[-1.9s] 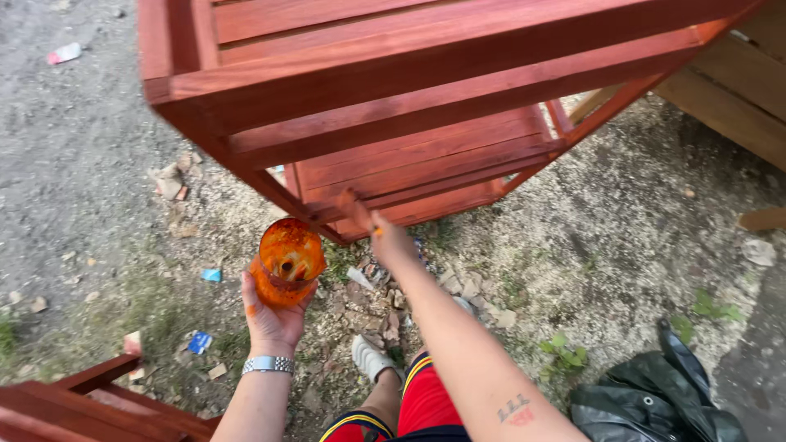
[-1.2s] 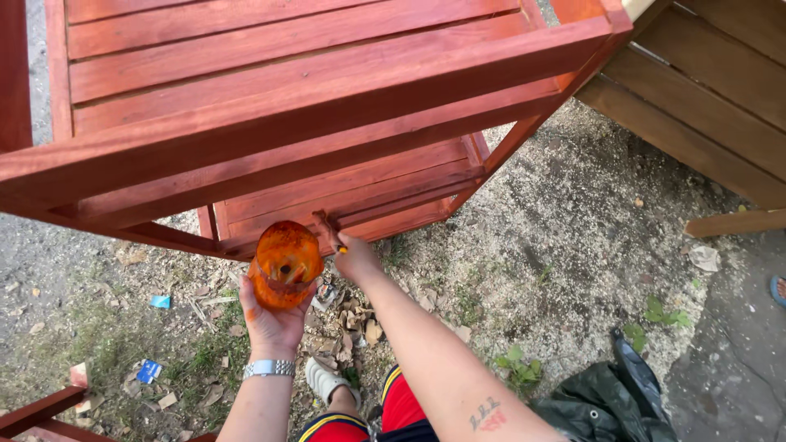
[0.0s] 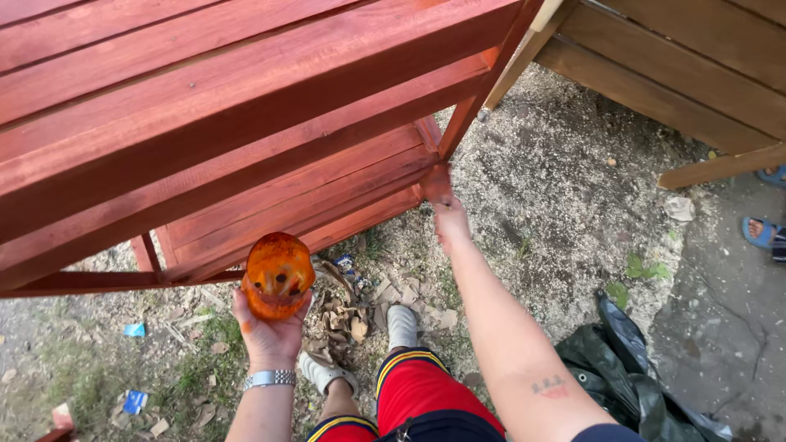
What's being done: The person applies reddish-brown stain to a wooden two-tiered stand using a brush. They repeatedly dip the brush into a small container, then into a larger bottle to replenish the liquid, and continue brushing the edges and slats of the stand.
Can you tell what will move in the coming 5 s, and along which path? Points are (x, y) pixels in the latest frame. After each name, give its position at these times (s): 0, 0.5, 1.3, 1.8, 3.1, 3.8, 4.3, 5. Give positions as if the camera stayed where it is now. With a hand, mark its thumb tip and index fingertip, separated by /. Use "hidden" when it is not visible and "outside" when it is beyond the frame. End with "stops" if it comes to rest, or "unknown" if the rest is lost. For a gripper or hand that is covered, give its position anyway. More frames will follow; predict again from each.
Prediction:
orange-stained plastic cup: (279, 276) (240, 274) (204, 294) (221, 286) (275, 266) (264, 282) (233, 297) (200, 316)
brush with yellow and black handle: (440, 192) (372, 215) (370, 224) (345, 226) (363, 230) (332, 245) (338, 228) (340, 224)
left hand: (237, 291)/(260, 265) (185, 289)/(224, 264) (147, 306)/(189, 279) (170, 299)/(205, 273) (229, 268)/(257, 250) (218, 287)/(248, 265) (183, 303)/(219, 279) (142, 327)/(186, 299)
right hand: (437, 202)/(440, 199) (372, 232)/(373, 228) (358, 233)/(363, 231) (354, 241)/(353, 228) (368, 245)/(366, 227) (343, 260)/(343, 235) (336, 253)/(344, 222) (338, 243)/(349, 212)

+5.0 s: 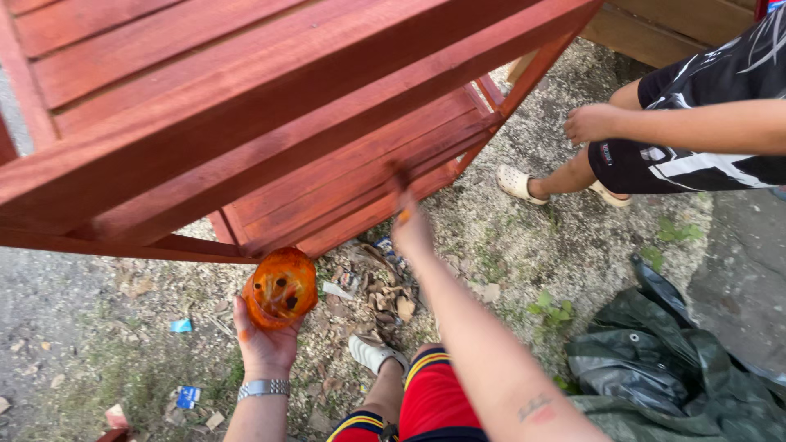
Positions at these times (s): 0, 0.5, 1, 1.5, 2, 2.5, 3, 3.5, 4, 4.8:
orange-stained plastic cup: (281, 289) (246, 303) (257, 295) (255, 300) (235, 311) (254, 303) (259, 300) (317, 280) (344, 252) (414, 221)
brush with yellow and black handle: (400, 194) (407, 198) (320, 246) (451, 188) (292, 277) (443, 188) (303, 257) (477, 170) (434, 188) (532, 129)
left hand: (233, 299)/(263, 274) (195, 319)/(224, 292) (209, 310)/(238, 284) (207, 316)/(237, 289) (184, 328)/(215, 301) (206, 316)/(237, 290) (212, 310)/(240, 288) (277, 284)/(300, 266) (311, 254)/(325, 243) (379, 222)/(393, 211)
right hand: (399, 213)/(409, 181) (413, 218)/(413, 200) (319, 265)/(321, 240) (440, 203)/(448, 185) (301, 290)/(300, 282) (440, 202)/(440, 200) (311, 267)/(307, 254) (475, 189)/(481, 180) (438, 196)/(436, 190) (526, 158)/(529, 149)

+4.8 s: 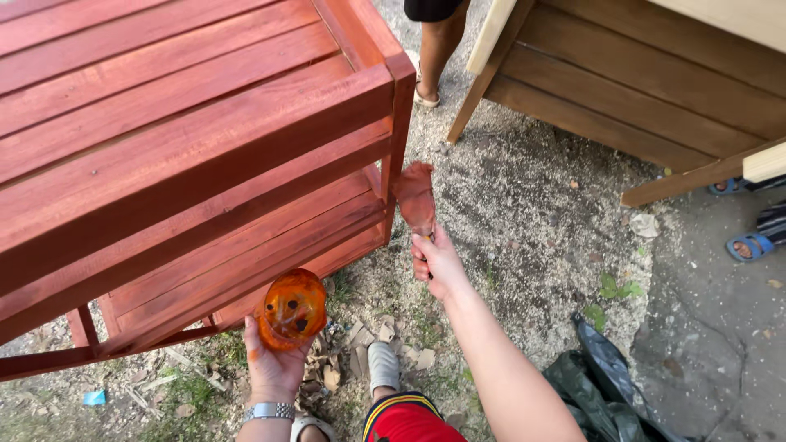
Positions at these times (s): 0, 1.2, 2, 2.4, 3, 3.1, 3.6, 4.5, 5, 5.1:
orange-stained plastic cup: (292, 309) (269, 319) (246, 339) (275, 300) (302, 258) (302, 255) (308, 249) (301, 257) (257, 293) (251, 292)
brush with yellow and black handle: (420, 211) (380, 201) (385, 192) (386, 194) (385, 190) (387, 187) (406, 180) (407, 203) (295, 236) (304, 226)
left hand: (245, 317)/(276, 297) (214, 335)/(249, 304) (187, 360)/(224, 322) (221, 318)/(255, 288) (251, 277)/(278, 247) (253, 273)/(281, 244) (259, 272)/(283, 242) (251, 282)/(279, 250) (202, 327)/(232, 286) (198, 327)/(228, 288)
right hand: (415, 240)/(419, 230) (379, 220)/(379, 215) (383, 213)/(386, 205) (382, 221)/(385, 207) (389, 210)/(386, 205) (394, 212)/(389, 200) (404, 201)/(404, 184) (406, 223)/(407, 221) (311, 264)/(313, 219) (316, 258)/(311, 218)

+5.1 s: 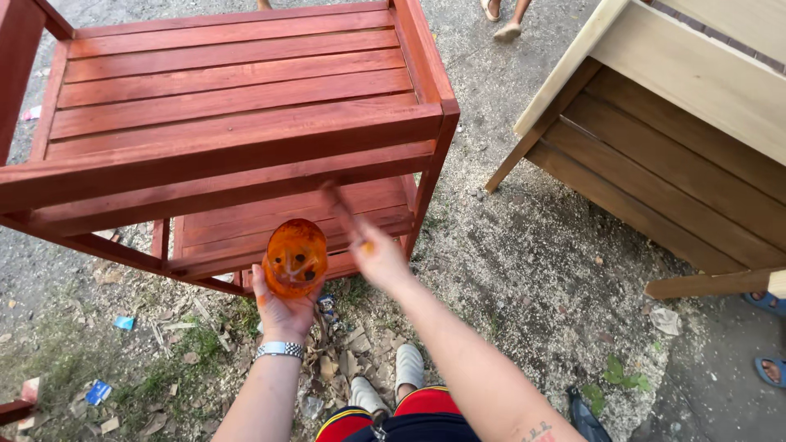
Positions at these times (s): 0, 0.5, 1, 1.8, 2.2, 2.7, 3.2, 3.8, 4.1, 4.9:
orange-stained plastic cup: (295, 258) (296, 262) (292, 268) (367, 251) (372, 247) (365, 240) (359, 241) (355, 234) (366, 232) (375, 225)
brush with yellow and black handle: (349, 219) (426, 197) (446, 199) (420, 216) (426, 205) (447, 190) (448, 164) (436, 171) (445, 169) (440, 121)
left hand: (252, 268)/(277, 251) (253, 267)/(283, 252) (249, 277)/(275, 261) (332, 258)/(346, 243) (338, 257)/(351, 244) (331, 249)/(345, 236) (321, 249)/(340, 233) (321, 250)/(331, 227) (338, 250)/(343, 232) (354, 247)/(349, 226)
right hand: (351, 246)/(356, 215) (414, 216)/(423, 200) (439, 221)/(453, 194) (433, 234)/(430, 229) (434, 217)/(428, 213) (460, 208)/(460, 208) (462, 193)/(456, 184) (451, 190)/(445, 181) (458, 186)/(448, 177) (471, 129)/(443, 120)

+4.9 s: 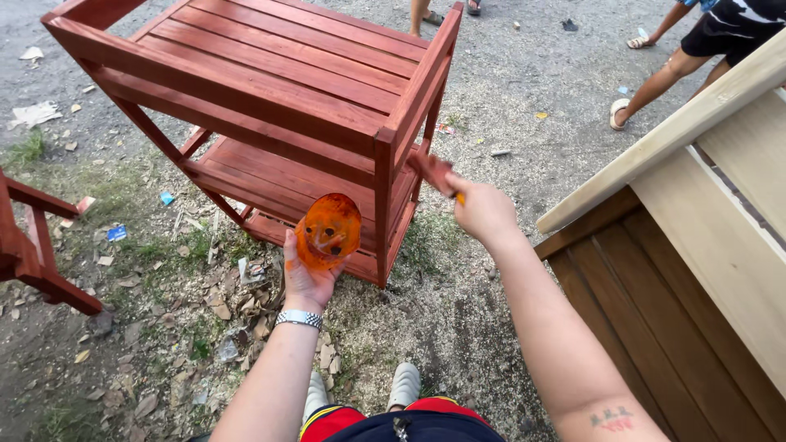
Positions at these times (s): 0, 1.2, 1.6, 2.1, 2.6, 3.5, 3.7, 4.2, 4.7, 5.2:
orange-stained plastic cup: (329, 231) (341, 231) (330, 214) (320, 194) (314, 178) (280, 136) (283, 137) (304, 121) stops
brush with yellow and black handle: (440, 178) (431, 177) (429, 166) (423, 159) (441, 120) (387, 110) (383, 105) (407, 75) (404, 115) (442, 47)
left hand: (289, 233)/(314, 220) (301, 236)/(326, 224) (286, 219)/(314, 204) (271, 198)/(307, 183) (261, 176)/(302, 157) (233, 145)/(262, 122) (233, 145)/(260, 124) (253, 125)/(274, 101) (251, 126)/(274, 105) (253, 129)/(278, 108)
right hand: (463, 200)/(445, 180) (432, 206)/(430, 179) (434, 195)/(427, 171) (442, 189)/(438, 167) (472, 128)/(486, 111) (398, 59)/(400, 65) (390, 48)/(394, 55) (414, 49)/(413, 48) (401, 117)/(410, 123) (428, 37)/(439, 49)

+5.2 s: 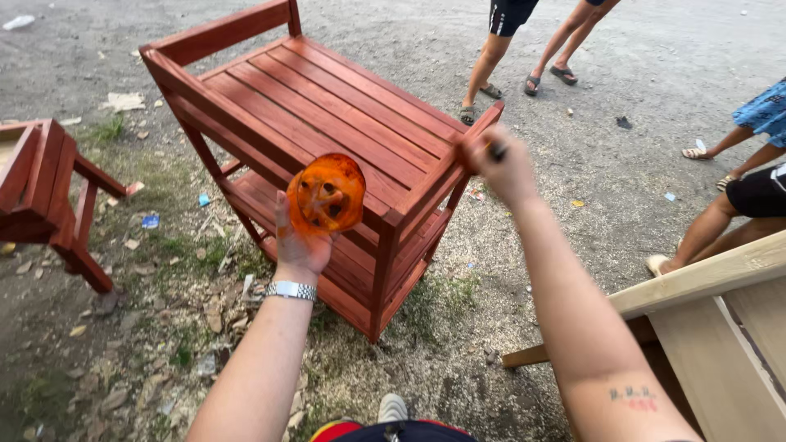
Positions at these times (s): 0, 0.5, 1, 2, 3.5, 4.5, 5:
orange-stained plastic cup: (325, 194) (326, 194) (316, 184) (360, 133) (384, 149) (389, 150) (381, 139)
brush with yellow and black handle: (479, 151) (440, 201) (457, 170) (446, 190) (510, 140) (504, 155) (465, 209)
left hand: (279, 195)/(312, 174) (279, 191)/(314, 171) (265, 182)/(304, 160) (320, 129)/(341, 113) (350, 128)/(366, 123) (355, 126)/(372, 124) (345, 125)/(367, 116)
right hand: (466, 140)/(475, 152) (455, 174)/(456, 187) (455, 154)/(467, 140) (430, 196)/(430, 194) (512, 136)/(514, 124) (501, 156)/(499, 144) (472, 211)/(461, 206)

